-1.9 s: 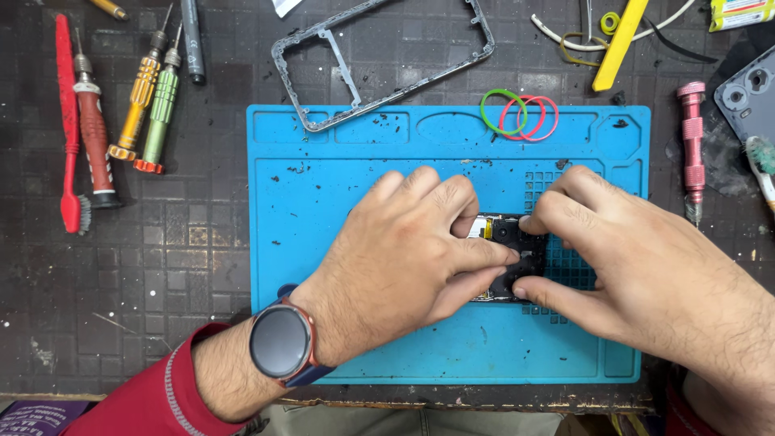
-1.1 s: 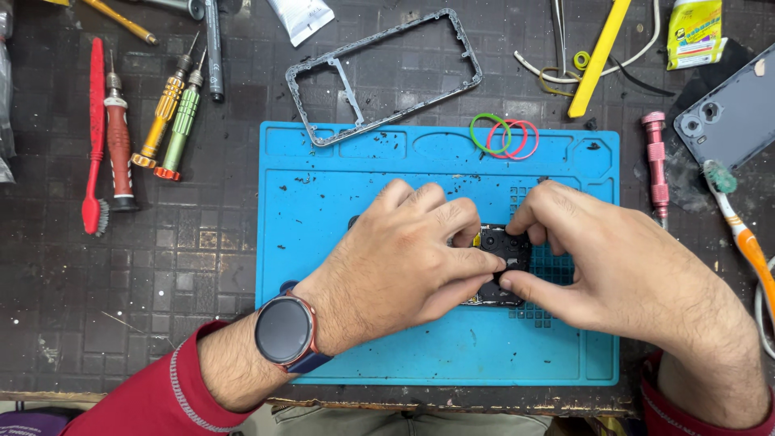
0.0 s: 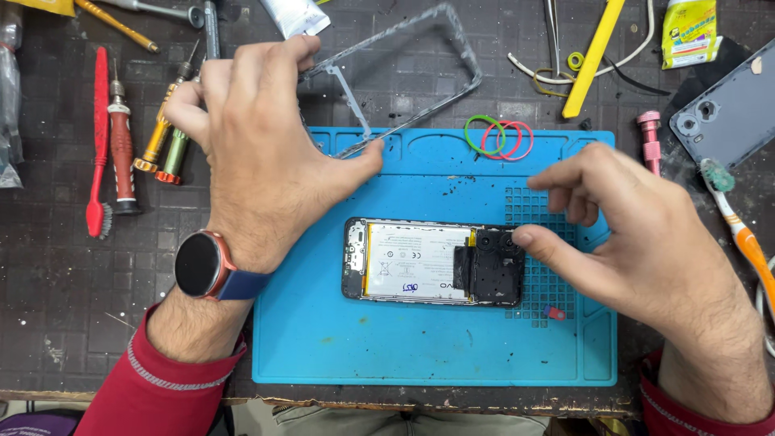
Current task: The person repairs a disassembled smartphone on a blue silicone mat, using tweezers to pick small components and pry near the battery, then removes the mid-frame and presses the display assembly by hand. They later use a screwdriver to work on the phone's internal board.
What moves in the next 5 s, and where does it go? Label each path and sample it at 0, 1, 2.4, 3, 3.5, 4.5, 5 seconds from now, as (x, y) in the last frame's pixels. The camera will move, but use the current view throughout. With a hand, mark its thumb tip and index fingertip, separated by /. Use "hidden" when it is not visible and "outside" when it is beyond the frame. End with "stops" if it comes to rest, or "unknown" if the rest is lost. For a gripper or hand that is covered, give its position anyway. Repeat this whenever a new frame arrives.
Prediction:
grey phone mid-frame: (387, 81) (520, 279) (440, 268) (437, 262) stops
left hand: (369, 145)/(312, 55) (465, 273)/(420, 150) (355, 221)/(351, 214) (406, 302)/(385, 215) (388, 307)/(377, 216) (378, 308)/(381, 210) (380, 309)/(383, 221)
right hand: (523, 238)/(545, 188) (557, 234)/(558, 258) (486, 330)/(479, 203) (484, 327)/(471, 216) (488, 326)/(469, 221) (488, 312)/(470, 218) (478, 313)/(464, 218)

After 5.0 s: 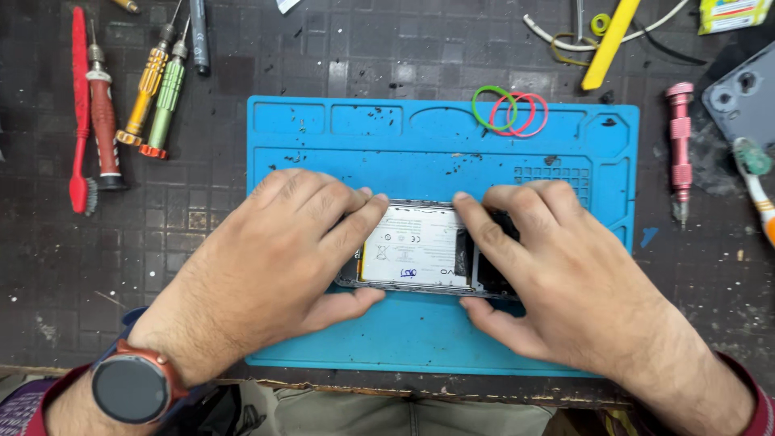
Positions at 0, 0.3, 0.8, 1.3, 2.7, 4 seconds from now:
opened smartphone with white battery: (429, 247) (437, 219) (437, 203) (446, 205) (452, 214) (485, 207)
grey phone mid-frame: (429, 247) (440, 224) (446, 213) (452, 213) (452, 232) (489, 217)
left hand: (373, 294)/(376, 202) (391, 250)/(398, 190) (419, 221)/(434, 200) (424, 230)/(433, 185) (336, 274)/(346, 137) (474, 241)/(477, 198)
right hand: (477, 300)/(465, 199) (492, 260)/(481, 181) (488, 219)/(486, 189) (493, 222)/(488, 190) (555, 225)/(547, 184) (496, 234)/(516, 198)

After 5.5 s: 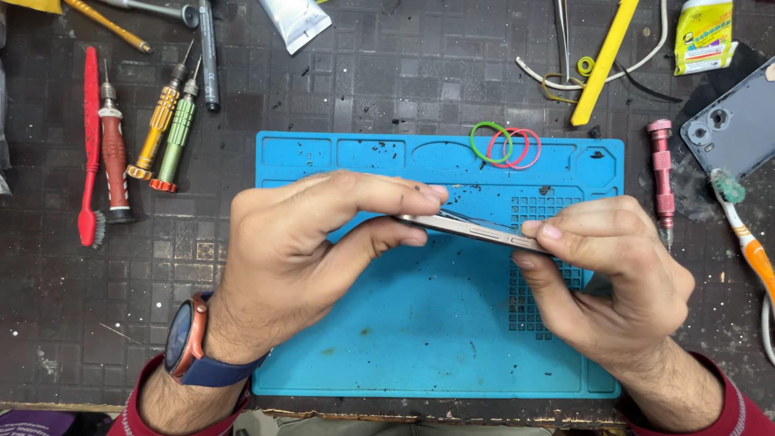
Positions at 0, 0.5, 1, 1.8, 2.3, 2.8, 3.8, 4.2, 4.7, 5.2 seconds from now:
opened smartphone with white battery: (475, 228) (488, 239) (501, 266) (514, 287) (517, 293) (521, 290) (485, 242) (484, 244) (484, 247) (492, 243)
grey phone mid-frame: (475, 230) (488, 243) (501, 266) (514, 287) (517, 293) (521, 290) (485, 241) (484, 244) (484, 250) (492, 243)
left hand: (405, 223)/(415, 196) (435, 263)/(433, 192) (471, 337)/(473, 303) (481, 332)/(508, 330) (482, 340)/(513, 339) (477, 314)/(509, 286) (451, 266)/(451, 227) (464, 263)/(467, 232) (461, 266)/(461, 237) (449, 250)/(443, 222)
right hand: (517, 239)/(556, 233) (535, 246)/(573, 235) (510, 245)/(545, 233) (566, 351)/(612, 327) (579, 386)/(626, 354) (600, 359)/(643, 334) (534, 253)/(548, 231) (504, 255)/(524, 230) (504, 256)/(528, 242) (525, 247)/(546, 237)

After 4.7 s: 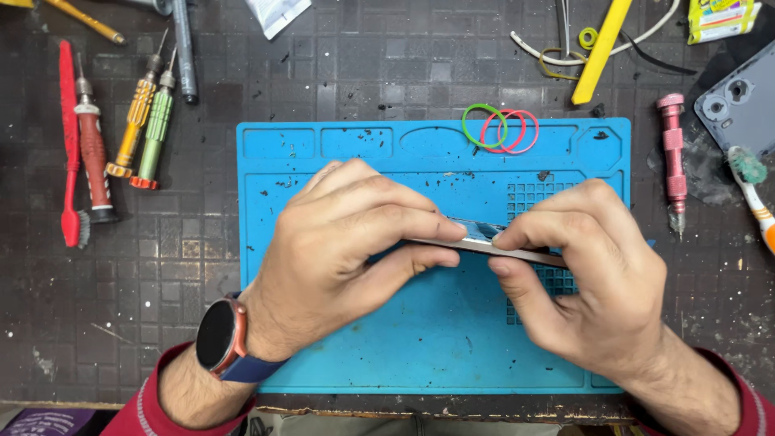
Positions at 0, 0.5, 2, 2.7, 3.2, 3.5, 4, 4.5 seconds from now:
opened smartphone with white battery: (472, 239) (480, 235) (479, 241) (480, 246) (471, 266) (421, 225) (432, 234) (431, 235)
grey phone mid-frame: (472, 242) (480, 235) (479, 241) (480, 251) (471, 266) (421, 225) (432, 234) (431, 235)
left hand: (447, 260)/(445, 229) (434, 243)/(424, 214) (445, 258)/(428, 223) (465, 274)/(452, 237) (444, 289)/(468, 231) (422, 242)/(455, 195) (441, 237)/(440, 172) (441, 237)/(433, 169)
right hand: (496, 247)/(520, 233) (519, 237)/(540, 226) (510, 242)/(542, 223) (496, 254)/(527, 241) (491, 308)/(506, 318) (520, 240)/(524, 186) (492, 256)/(481, 245) (483, 255)/(482, 251)

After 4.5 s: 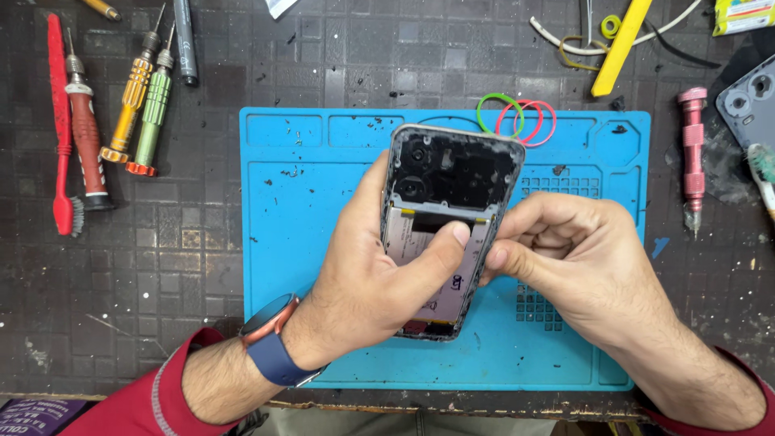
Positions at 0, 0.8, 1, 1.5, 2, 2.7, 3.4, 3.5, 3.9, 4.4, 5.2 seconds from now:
opened smartphone with white battery: (443, 230) (453, 233) (471, 255) (486, 234) (456, 283) (438, 264) (436, 262) (436, 262) (440, 259) stops
grey phone mid-frame: (443, 230) (453, 233) (471, 255) (486, 234) (456, 283) (438, 264) (436, 262) (436, 262) (440, 259) stops
pink metal screwdriver: (694, 156) (694, 156) (694, 156) (694, 156) (699, 119) (716, 146) (675, 137) (691, 133) (649, 196) (613, 189) (612, 189)
left hand: (457, 233)/(450, 163) (451, 243)/(441, 184) (458, 266)/(449, 206) (417, 292)/(448, 182) (413, 334)/(445, 231) (397, 314)/(418, 215) (389, 330)/(420, 208) stops
right hand: (495, 252)/(494, 248) (506, 250)/(491, 231) (523, 241)/(490, 207) (669, 198)/(571, 200) (684, 121)/(734, 117) (715, 148)/(740, 136) (717, 161)/(752, 111) (726, 155)/outside (641, 211)/(749, 160) (605, 201)/(698, 159) (605, 198)/(699, 158)

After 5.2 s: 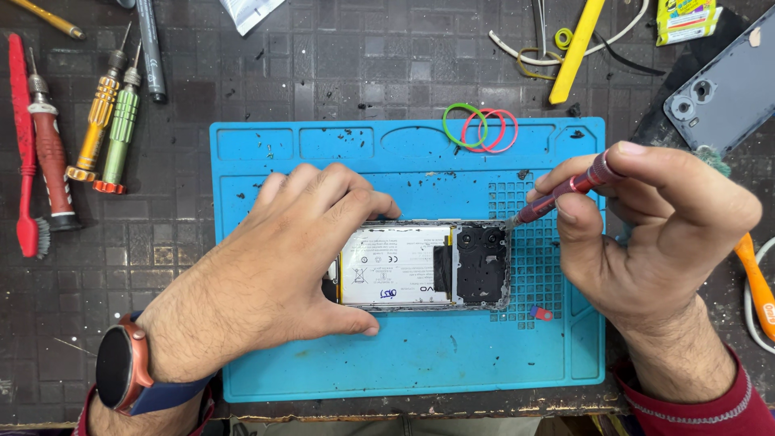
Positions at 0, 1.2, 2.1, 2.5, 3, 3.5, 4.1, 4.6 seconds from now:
pink metal screwdriver: (567, 191) (562, 227) (569, 225) (563, 228) (564, 227) (562, 236) (553, 230) (580, 234)
left hand: (367, 332)/(389, 216) (368, 334)/(393, 214) (362, 330)/(386, 216) (367, 328)/(387, 214) (367, 329)/(386, 214) (377, 331)/(392, 215) (348, 259)/(326, 168) (236, 126)/(225, 119)
right hand: (561, 200)/(639, 161) (552, 231)/(621, 214) (554, 233)/(619, 212) (564, 222)/(616, 219) (555, 229)/(618, 221) (536, 249)/(604, 230) (526, 246)/(593, 211) (539, 239)/(609, 189)

